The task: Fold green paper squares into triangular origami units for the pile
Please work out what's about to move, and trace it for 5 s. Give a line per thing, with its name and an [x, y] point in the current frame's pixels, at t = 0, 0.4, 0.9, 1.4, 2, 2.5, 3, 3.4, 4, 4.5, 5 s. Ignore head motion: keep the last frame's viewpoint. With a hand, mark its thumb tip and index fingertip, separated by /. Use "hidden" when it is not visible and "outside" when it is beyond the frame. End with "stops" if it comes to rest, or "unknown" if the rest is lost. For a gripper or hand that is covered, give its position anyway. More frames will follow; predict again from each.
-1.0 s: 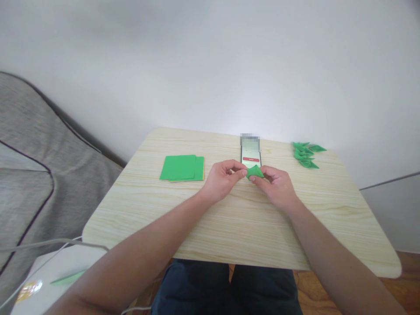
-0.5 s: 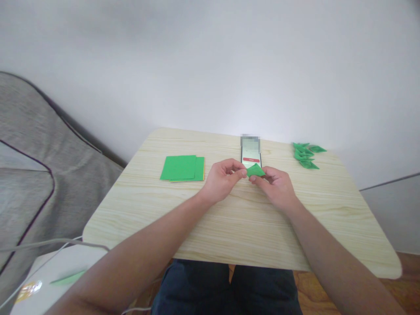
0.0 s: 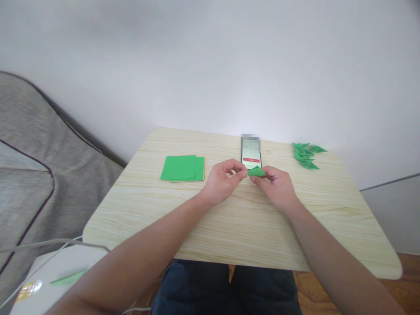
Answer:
folded green origami paper: [256, 172] [255, 180] [259, 191] [254, 195] stops
left hand: [247, 172]/[247, 172] [245, 178]/[249, 179] [250, 188]/[253, 189] [252, 202]/[254, 196] [250, 196]/[252, 198] [250, 191]/[248, 192] [252, 189]/[247, 192] [252, 188]/[247, 189] [249, 188]/[250, 186] [248, 188]/[245, 187] [247, 189]/[241, 188]
right hand: [252, 178]/[252, 177] [259, 186]/[256, 175] [270, 196]/[265, 193] [263, 202]/[259, 201] [262, 201]/[256, 195] [263, 194]/[262, 195] [261, 190]/[264, 194] [262, 191]/[264, 195] [264, 192]/[260, 187] [258, 191]/[257, 191] [257, 191]/[256, 185]

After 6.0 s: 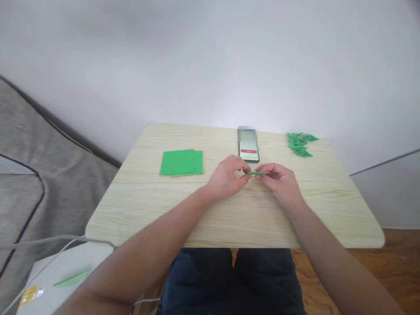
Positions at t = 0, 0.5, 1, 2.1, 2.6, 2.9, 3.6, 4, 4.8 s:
folded green origami paper: [255, 173] [254, 178] [254, 183] [253, 180] stops
left hand: [250, 175]/[250, 176] [245, 179]/[248, 180] [246, 183]/[246, 185] [249, 179]/[245, 182] [248, 180]/[251, 177] [250, 180]/[251, 178] [247, 178]/[245, 181] [247, 179]/[253, 176] [250, 178]/[253, 177]
right hand: [257, 177]/[261, 174] [263, 179]/[257, 180] [264, 188]/[259, 186] [261, 179]/[261, 185] [260, 180]/[261, 185] [260, 179]/[261, 185] [261, 179]/[261, 185] [260, 179]/[261, 185] [259, 180]/[258, 181]

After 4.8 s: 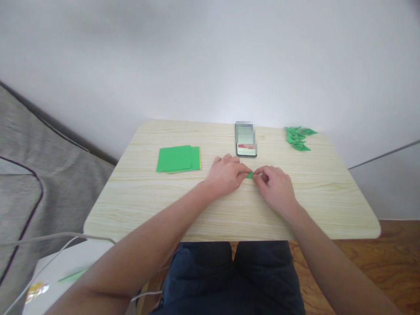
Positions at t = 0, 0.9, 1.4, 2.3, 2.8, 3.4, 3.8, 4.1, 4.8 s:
folded green origami paper: [250, 175] [246, 174] [247, 172] [244, 170] [238, 172] [236, 156] [244, 151] [241, 152] [240, 155]
left hand: [248, 173]/[251, 173] [242, 177]/[251, 172] [242, 174]/[250, 170] [238, 168]/[244, 162] [233, 167]/[237, 165] [227, 148]/[228, 148] [246, 164]/[243, 148] [238, 156]/[243, 153] [237, 153]/[241, 150]
right hand: [257, 176]/[256, 176] [255, 176]/[252, 176] [252, 176]/[252, 176] [249, 169]/[249, 161] [242, 171]/[243, 170] [240, 154]/[243, 157] [248, 151]/[245, 153] [242, 156]/[242, 157] [245, 155]/[246, 162]

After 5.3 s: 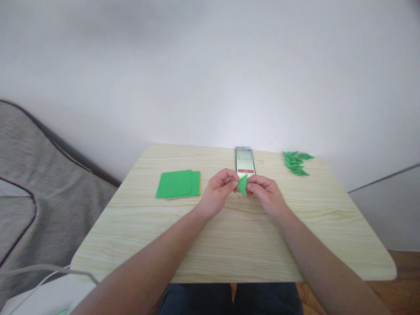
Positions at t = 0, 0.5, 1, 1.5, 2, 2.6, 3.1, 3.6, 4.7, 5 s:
folded green origami paper: [243, 185] [244, 185] [246, 184] [241, 183] [242, 193] [242, 194] [242, 194] [241, 194] [240, 187] [241, 187]
left hand: [240, 182]/[239, 181] [246, 187]/[244, 179] [246, 185]/[239, 182] [240, 185]/[237, 182] [238, 192]/[240, 191] [235, 193]/[240, 193] [236, 194]/[240, 194] [235, 195]/[240, 195] [236, 183]/[238, 185] [239, 184]/[242, 184]
right hand: [246, 186]/[244, 190] [244, 186]/[243, 181] [246, 184]/[245, 189] [244, 186]/[239, 185] [248, 193]/[245, 194] [248, 197]/[248, 197] [246, 198]/[244, 197] [246, 198]/[246, 198] [243, 188]/[245, 192] [241, 189]/[242, 189]

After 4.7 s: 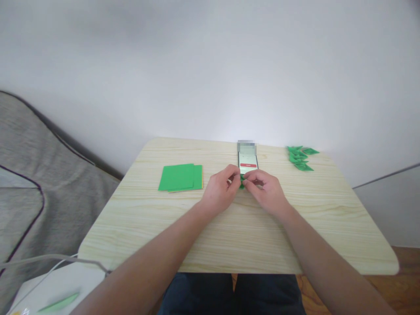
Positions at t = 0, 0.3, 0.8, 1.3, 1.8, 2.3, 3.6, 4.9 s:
left hand: [238, 177]/[241, 179] [241, 178]/[244, 178] [237, 176]/[240, 173] [240, 177]/[242, 174] [244, 180]/[243, 173] [242, 182]/[246, 177] [239, 180]/[241, 185] [238, 182]/[236, 188]
right hand: [246, 182]/[247, 186] [243, 183]/[245, 183] [247, 179]/[248, 182] [246, 178]/[249, 183] [246, 178]/[249, 182] [250, 178]/[248, 182] [248, 180]/[245, 177] [246, 182]/[248, 187]

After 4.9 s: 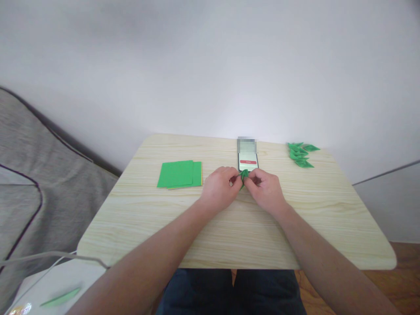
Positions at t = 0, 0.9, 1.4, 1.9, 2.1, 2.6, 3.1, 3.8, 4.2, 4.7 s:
left hand: [238, 178]/[236, 184] [239, 177]/[238, 179] [243, 177]/[246, 172] [242, 177]/[240, 176] [239, 176]/[238, 175] [247, 179]/[242, 175] [244, 178]/[239, 177] [248, 178]/[239, 175] [247, 177]/[235, 172] [245, 177]/[235, 174]
right hand: [246, 179]/[248, 184] [247, 180]/[249, 186] [250, 182]/[251, 171] [250, 187]/[251, 179] [246, 189]/[245, 179] [247, 180]/[251, 183] [247, 179]/[253, 177] stops

